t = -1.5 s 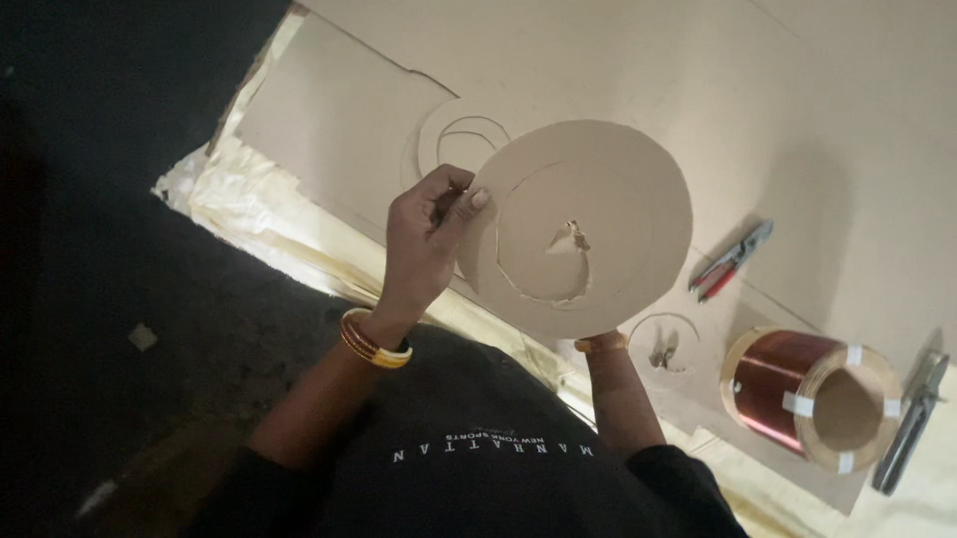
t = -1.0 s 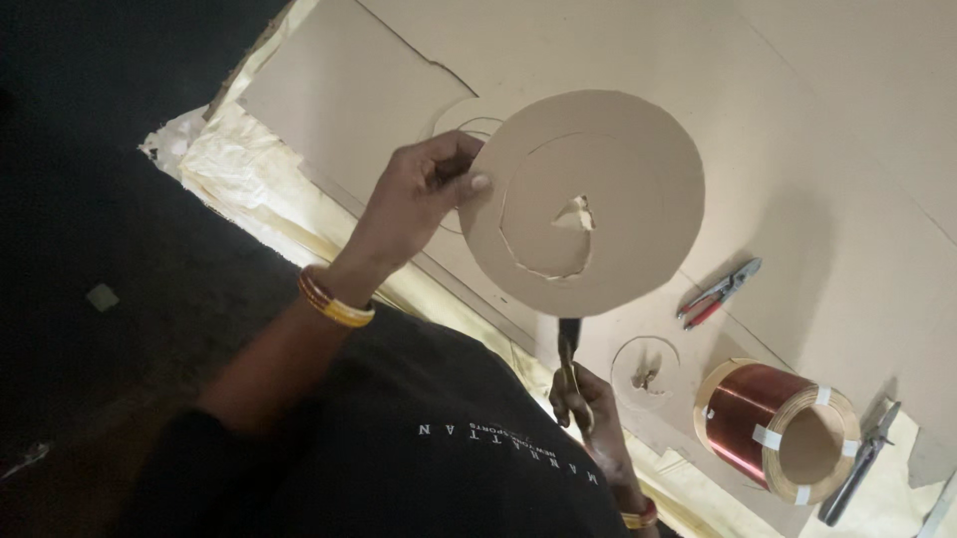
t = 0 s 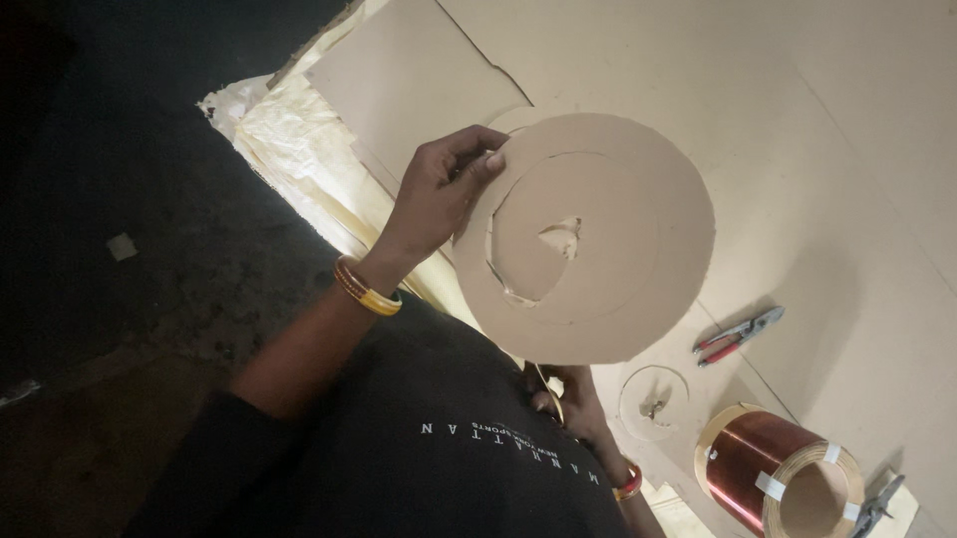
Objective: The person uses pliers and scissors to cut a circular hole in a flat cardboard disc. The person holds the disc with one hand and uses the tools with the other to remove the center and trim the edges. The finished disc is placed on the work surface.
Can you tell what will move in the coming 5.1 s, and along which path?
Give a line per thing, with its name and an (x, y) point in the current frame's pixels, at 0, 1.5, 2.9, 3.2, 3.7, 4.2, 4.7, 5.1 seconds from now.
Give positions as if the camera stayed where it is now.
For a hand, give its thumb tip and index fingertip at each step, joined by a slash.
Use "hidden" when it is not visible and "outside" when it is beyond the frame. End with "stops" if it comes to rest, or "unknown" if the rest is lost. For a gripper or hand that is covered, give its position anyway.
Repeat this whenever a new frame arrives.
large cardboard disc: (585, 239) (609, 256) (671, 291) (678, 314) (692, 308) (703, 334) (693, 307) (720, 345)
large brass-handled scissors: (547, 390) (545, 273) (598, 295) (600, 310) (611, 301) (616, 319) (601, 299) (616, 329)
left hand: (506, 151)/(518, 148) (542, 197)/(519, 187) (609, 240)/(594, 249) (613, 264)/(599, 268) (614, 269)/(598, 277) (609, 283)/(597, 291) (627, 243)/(613, 246) (645, 273)/(627, 271)
right hand: (530, 404)/(530, 369) (524, 354)/(503, 330) (554, 384)/(534, 339) (548, 377)/(532, 334) (539, 366)/(529, 326) (530, 358)/(525, 321) (549, 380)/(529, 348) (548, 384)/(518, 341)

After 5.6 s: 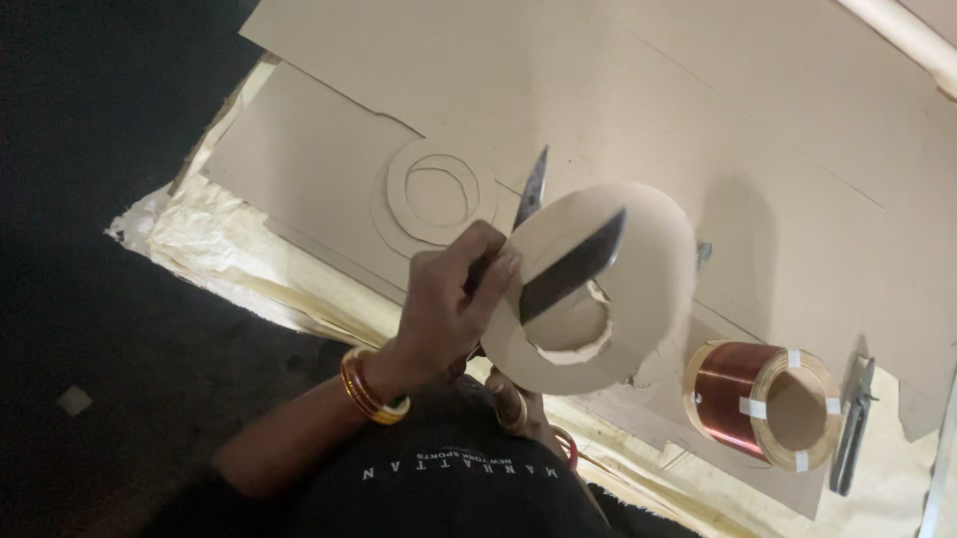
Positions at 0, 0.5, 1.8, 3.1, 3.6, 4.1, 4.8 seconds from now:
large cardboard disc: (589, 288) (599, 279) (601, 295) (610, 298) (616, 308) (595, 282) (605, 307)
left hand: (512, 255)/(502, 258) (504, 256)/(498, 267) (511, 273)/(505, 279) (522, 266)/(514, 271) (524, 280)/(516, 286) (532, 223)/(517, 235) (531, 268)/(520, 275)
right hand: (494, 385)/(471, 353) (485, 360)/(475, 356) (469, 369)/(464, 362) (475, 373)/(470, 346) stops

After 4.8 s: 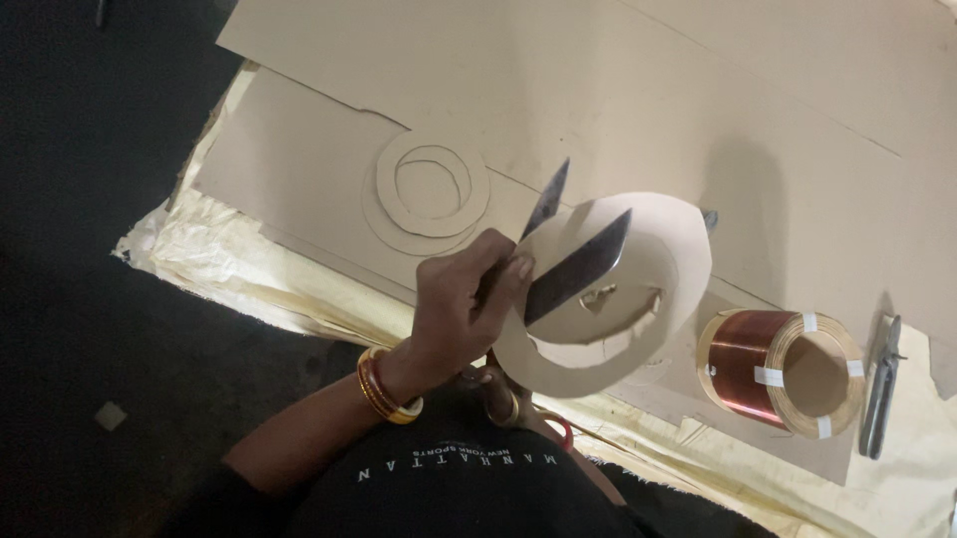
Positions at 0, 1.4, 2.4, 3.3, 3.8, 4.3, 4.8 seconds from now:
large cardboard disc: (603, 294) (611, 281) (571, 258) (574, 288) (583, 292) (581, 269) (599, 286)
large brass-handled scissors: (537, 300) (537, 292) (515, 275) (511, 294) (512, 294) (517, 274) (531, 301)
left hand: (524, 259)/(514, 267) (534, 239)/(515, 250) (504, 217)/(489, 234) (504, 241)/(491, 257) (501, 253)/(491, 264) (498, 238)/(488, 248) (529, 237)/(514, 241)
right hand: (487, 370)/(469, 339) (482, 361)/(475, 347) (479, 347)/(468, 340) (474, 366)/(462, 366) (467, 365)/(460, 367) (474, 361)/(474, 364) (470, 373)/(473, 372)

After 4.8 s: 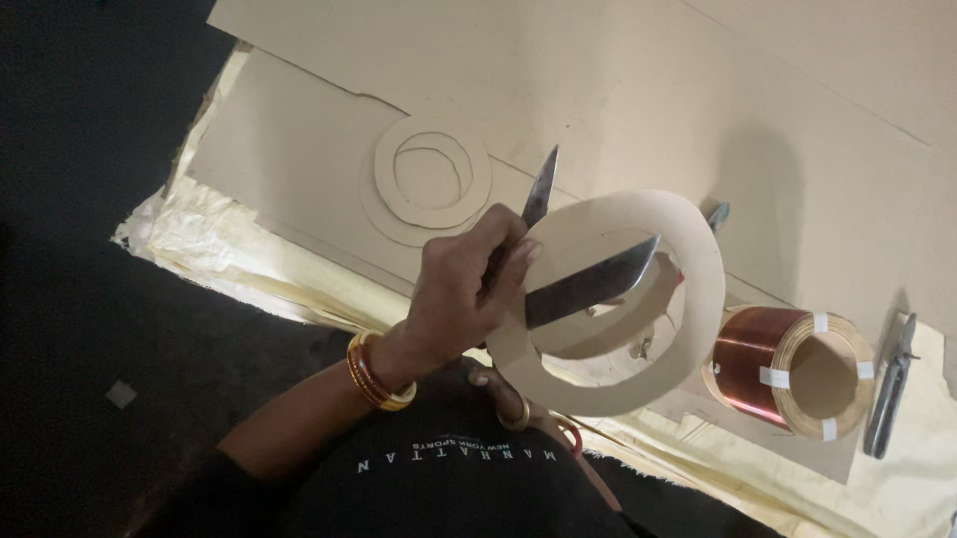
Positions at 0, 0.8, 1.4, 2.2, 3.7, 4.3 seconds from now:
large cardboard disc: (607, 302) (601, 288) (587, 265) (599, 291) (610, 293) (578, 266)
large brass-handled scissors: (537, 306) (536, 296) (518, 275) (535, 296) (537, 298) (524, 278)
left hand: (534, 250)/(518, 253) (514, 256)/(506, 261) (518, 216)/(506, 211) (518, 256)/(514, 260) (520, 263)/(506, 278) (524, 212)/(508, 228)
right hand: (475, 380)/(477, 378) (470, 366)/(471, 344) (481, 354)/(476, 341) (486, 356)/(472, 363) (498, 372)/(484, 372) (492, 364)/(473, 351)

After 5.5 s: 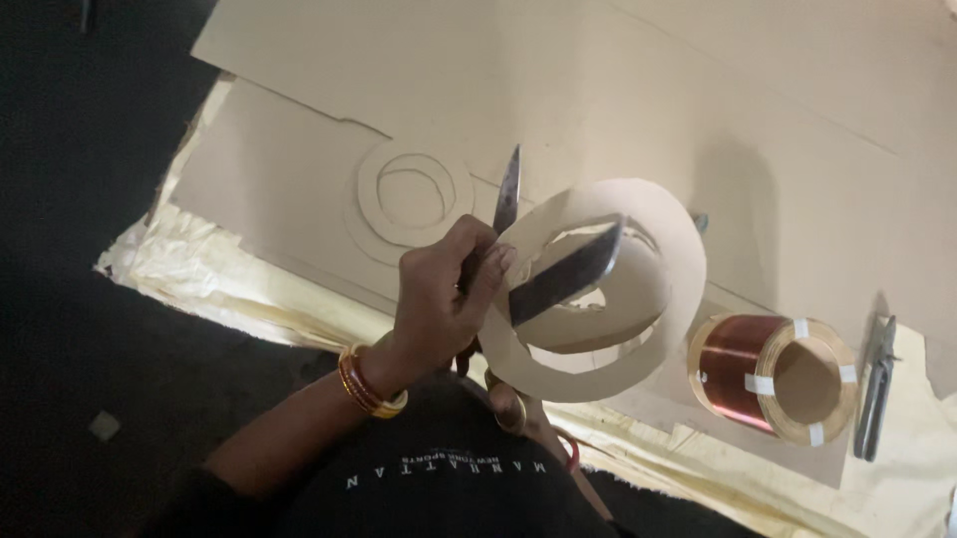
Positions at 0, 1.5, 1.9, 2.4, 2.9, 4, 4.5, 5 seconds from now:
large cardboard disc: (592, 290) (568, 274) (592, 299) (571, 262) (584, 276) (588, 291) (561, 213) (468, 169)
large brass-handled scissors: (520, 303) (515, 281) (536, 310) (516, 274) (528, 292) (534, 296) (494, 269) (586, 267)
left hand: (509, 246)/(496, 250) (511, 227)/(497, 232) (514, 262)/(504, 268) (497, 233)/(489, 240) (500, 248)/(493, 242) (499, 265)/(493, 262) (438, 213)/(444, 218) (399, 219)/(396, 210)
right hand: (475, 367)/(468, 361) (478, 361)/(465, 356) (484, 375)/(478, 365) (460, 352)/(464, 336) (479, 376)/(476, 355) (473, 367)/(473, 323) (467, 360)/(458, 319) (522, 298)/(522, 290)

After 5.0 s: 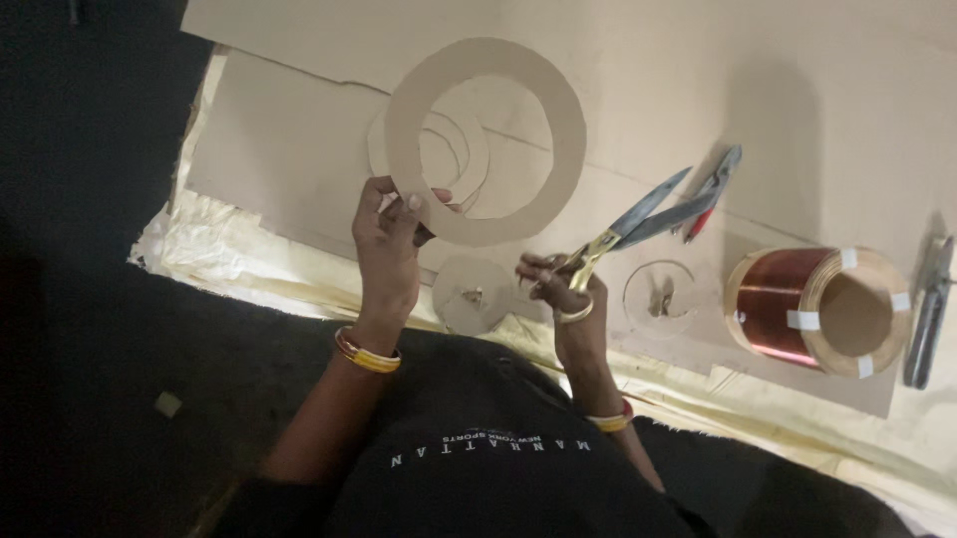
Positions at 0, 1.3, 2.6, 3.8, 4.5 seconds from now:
large cardboard disc: (484, 142) (424, 236) (436, 266) (455, 283) (458, 292)
large brass-handled scissors: (610, 241) (527, 290) (540, 300) (552, 309) (554, 311)
left hand: (416, 198)/(412, 188) (500, 228)/(499, 225) (508, 263)/(514, 257) (526, 297)/(530, 288) (523, 319)/(520, 311)
right hand: (544, 275)/(544, 267) (537, 355)/(521, 346) (524, 343)/(532, 355) (539, 346)/(543, 347) (543, 346)/(552, 355)

